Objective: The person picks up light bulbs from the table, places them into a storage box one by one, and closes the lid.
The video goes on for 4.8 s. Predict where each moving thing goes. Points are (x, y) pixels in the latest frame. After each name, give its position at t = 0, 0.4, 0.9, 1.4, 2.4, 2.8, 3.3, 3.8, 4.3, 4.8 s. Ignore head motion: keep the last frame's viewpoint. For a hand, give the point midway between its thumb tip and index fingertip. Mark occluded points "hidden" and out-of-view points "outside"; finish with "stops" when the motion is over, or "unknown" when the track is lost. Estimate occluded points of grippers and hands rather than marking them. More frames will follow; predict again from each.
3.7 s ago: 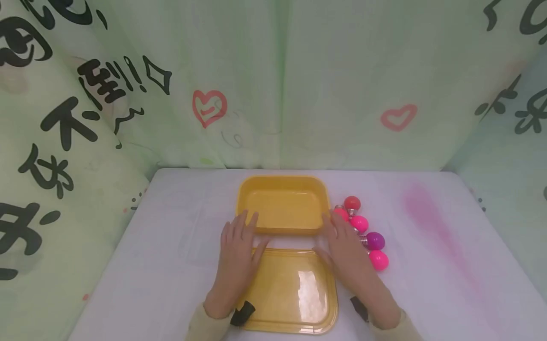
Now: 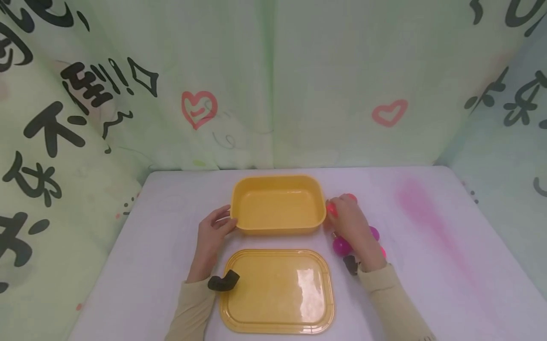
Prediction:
pinkish-red light bulb: (332, 209) (332, 205) (330, 198) (316, 195) (290, 199) (279, 202) (270, 207) (262, 211) (255, 214) (253, 214)
right hand: (336, 209) (336, 202) (333, 196) (320, 192) (293, 197) (282, 201) (275, 207) (267, 210) (263, 212) (261, 212)

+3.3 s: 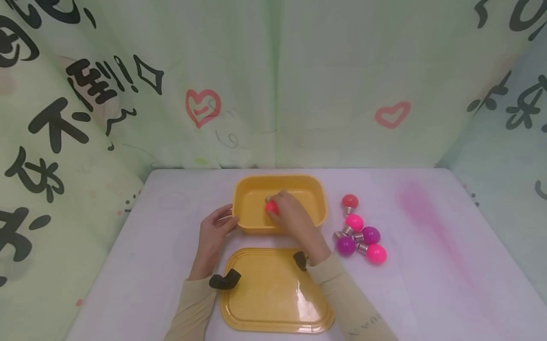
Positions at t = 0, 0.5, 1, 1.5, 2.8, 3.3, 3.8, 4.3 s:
pinkish-red light bulb: (272, 207) (264, 211) (257, 213) (255, 214) (246, 215) stops
right hand: (277, 207) (269, 210) (265, 212) (263, 212) (274, 203) (285, 205) (303, 204) (323, 208)

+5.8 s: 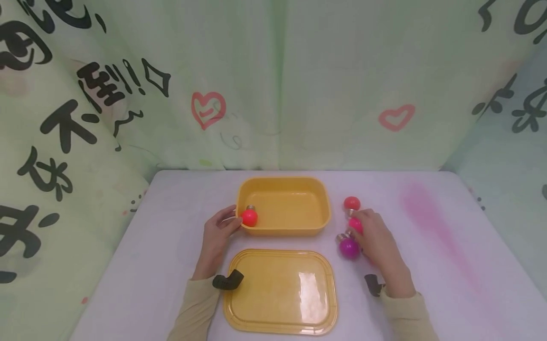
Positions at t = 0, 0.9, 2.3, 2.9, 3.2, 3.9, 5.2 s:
pink light bulb: (356, 226) (356, 224) (345, 207) (330, 205) (321, 206) (311, 208) (308, 210)
right hand: (356, 222) (356, 222) (347, 208) (330, 206) (321, 208) (312, 208) (309, 207)

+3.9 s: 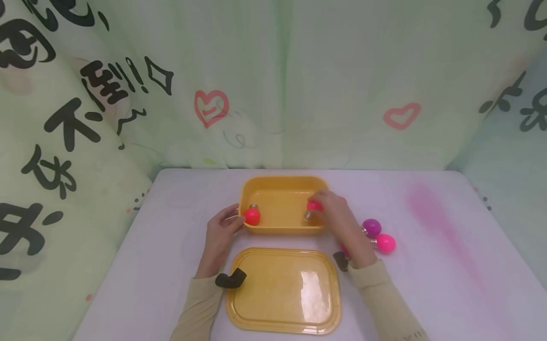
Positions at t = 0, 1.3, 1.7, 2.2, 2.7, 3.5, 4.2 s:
right hand: (315, 207) (312, 206) (319, 203) (326, 201) (336, 197) (342, 197) (342, 202)

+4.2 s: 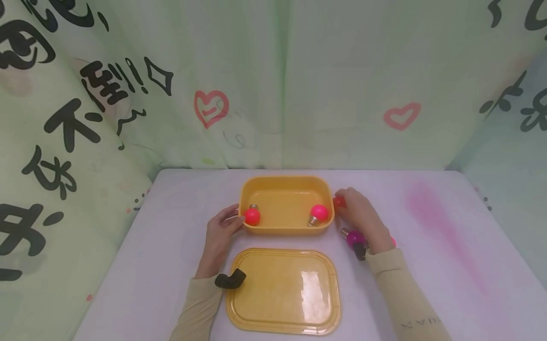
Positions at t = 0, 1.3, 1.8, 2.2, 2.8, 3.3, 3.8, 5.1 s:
red light bulb: (339, 202) (337, 192) (326, 192) (316, 196) (305, 201) (298, 204) (297, 206) (299, 209)
right hand: (342, 203) (341, 193) (330, 194) (321, 197) (310, 202) (305, 204) (303, 205) (310, 203)

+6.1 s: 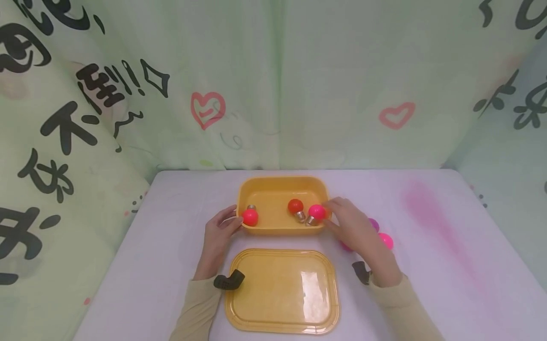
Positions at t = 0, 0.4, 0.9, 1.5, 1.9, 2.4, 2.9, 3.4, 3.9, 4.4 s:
purple light bulb: (346, 245) (346, 245) (346, 245) (345, 240) (344, 240) (344, 232) (344, 226) (341, 221) (331, 216) (317, 214)
right hand: (330, 214) (338, 220) (344, 226) (344, 236) (342, 239) (342, 234) (343, 226) (340, 222) (330, 218) (316, 216)

